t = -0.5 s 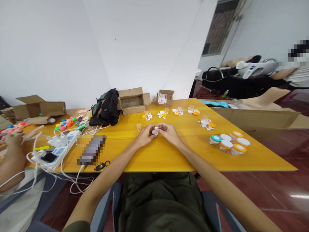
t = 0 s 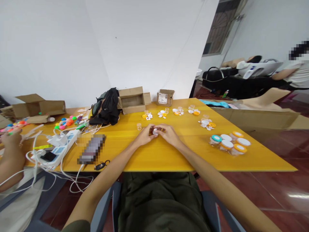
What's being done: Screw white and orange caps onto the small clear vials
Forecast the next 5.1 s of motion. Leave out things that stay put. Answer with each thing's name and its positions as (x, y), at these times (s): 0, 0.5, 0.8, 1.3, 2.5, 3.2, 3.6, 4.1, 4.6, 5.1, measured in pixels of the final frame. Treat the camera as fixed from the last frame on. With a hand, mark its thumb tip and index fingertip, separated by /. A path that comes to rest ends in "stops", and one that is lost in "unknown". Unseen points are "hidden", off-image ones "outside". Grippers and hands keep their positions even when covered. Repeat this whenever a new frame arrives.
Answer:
left hand: (158, 135)/(157, 129) (159, 136)/(156, 134) (159, 136)/(156, 135) (158, 136)/(155, 135) (159, 137)/(156, 132) (157, 137)/(156, 133) (157, 137)/(156, 133) (157, 136)/(156, 131) (157, 130)/(154, 125) (158, 131)/(155, 126)
right hand: (154, 131)/(152, 130) (154, 131)/(152, 132) (155, 131)/(154, 133) (155, 131)/(154, 133) (155, 131)/(153, 132) (153, 130)/(156, 132) (154, 130)/(154, 132) (156, 124)/(158, 130) (154, 127)/(155, 127) (155, 124)/(154, 129)

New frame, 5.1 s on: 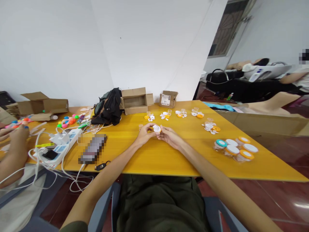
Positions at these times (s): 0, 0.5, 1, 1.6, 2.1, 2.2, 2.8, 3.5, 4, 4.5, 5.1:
left hand: (160, 133)/(157, 128) (158, 136)/(158, 132) (158, 138)/(158, 134) (160, 140)/(159, 134) (159, 136)/(158, 130) (159, 134)/(157, 128) (161, 132)/(158, 126) (162, 134)/(160, 127) (160, 131)/(157, 126) (161, 133)/(159, 127) (158, 130)/(156, 125)
right hand: (157, 126)/(156, 131) (157, 129)/(156, 132) (157, 131)/(156, 134) (158, 133)/(155, 135) (159, 126)/(161, 134) (160, 125)/(160, 131) (159, 128)/(157, 130) (159, 123)/(157, 132) (159, 129)/(156, 129) (158, 126)/(156, 132) (158, 129)/(156, 128)

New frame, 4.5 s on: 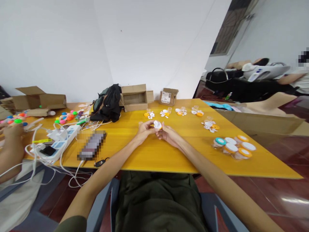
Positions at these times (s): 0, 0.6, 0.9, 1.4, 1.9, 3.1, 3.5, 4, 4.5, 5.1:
small white cap insert: (157, 125) (155, 123) (156, 123) (157, 124) (156, 123) (156, 124) (156, 129) (156, 131) (157, 130) (156, 124)
right hand: (158, 124)/(156, 129) (158, 126)/(155, 125) (159, 126)/(156, 127) (157, 124)/(156, 129) (158, 127)/(155, 126) (160, 121)/(159, 129) (155, 129)/(155, 131) (156, 128)/(158, 134) (157, 125)/(163, 133) (159, 126)/(158, 127)

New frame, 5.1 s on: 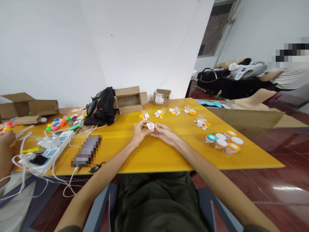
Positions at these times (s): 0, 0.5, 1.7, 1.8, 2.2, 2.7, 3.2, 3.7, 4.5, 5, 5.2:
white and orange cap: (151, 127) (151, 127) (152, 129) (152, 128) (152, 133) (152, 133) (149, 130) (149, 130) (150, 131) stops
small white cap insert: (151, 126) (151, 126) (152, 127) (151, 127) (152, 132) (153, 132) (149, 129) (150, 129) hidden hidden hidden
small clear vial: (135, 126) (135, 126) (135, 126) (135, 126) (135, 126) (135, 128) (151, 118) (153, 127) (154, 131) stops
left hand: (155, 130)/(150, 125) (153, 129)/(151, 125) (155, 131)/(154, 126) (154, 131)/(154, 126) (155, 137)/(155, 133) (152, 136)/(154, 132) (151, 134)/(151, 128) (153, 135)/(151, 129) (155, 136)/(153, 130) stops
right hand: (153, 127)/(153, 128) (152, 126)/(151, 128) (150, 121)/(152, 133) (151, 121)/(154, 133) (158, 121)/(158, 127) (133, 128)/(132, 126) (150, 121)/(149, 119) (153, 129)/(149, 127) (154, 133)/(154, 130) stops

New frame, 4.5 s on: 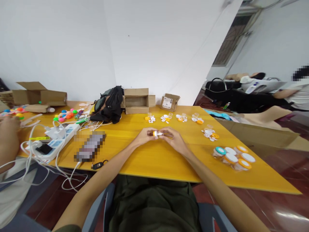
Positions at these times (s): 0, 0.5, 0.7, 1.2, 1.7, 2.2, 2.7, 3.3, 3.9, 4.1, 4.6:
right hand: (159, 137)/(159, 134) (159, 136)/(159, 136) (160, 135)/(159, 136) (160, 138)/(159, 136) (160, 135)/(160, 141) (159, 137)/(160, 138) stops

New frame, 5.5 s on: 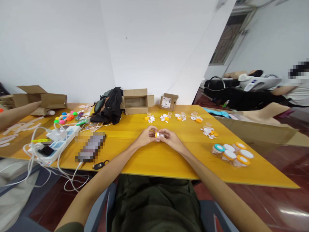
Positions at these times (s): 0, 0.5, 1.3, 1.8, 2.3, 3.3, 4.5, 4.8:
white and orange cap: (157, 135) (159, 134) (159, 135) (159, 137) (160, 137) (160, 135) (190, 147) (208, 145)
small clear vial: (162, 136) (163, 135) (164, 136) (163, 137) (163, 137) (163, 134) (188, 151) (205, 148)
left hand: (161, 143)/(157, 132) (160, 134)/(158, 135) (161, 139)/(159, 136) (157, 139)/(160, 137) (157, 139)/(161, 137) (161, 138)/(161, 131) (160, 139)/(159, 138) (160, 140)/(159, 140)
right hand: (156, 137)/(157, 134) (158, 137)/(159, 134) (159, 138)/(159, 135) (159, 138)/(160, 135) (159, 135)/(160, 134) (160, 138)/(158, 130) (187, 150)/(186, 146) (204, 146)/(203, 143)

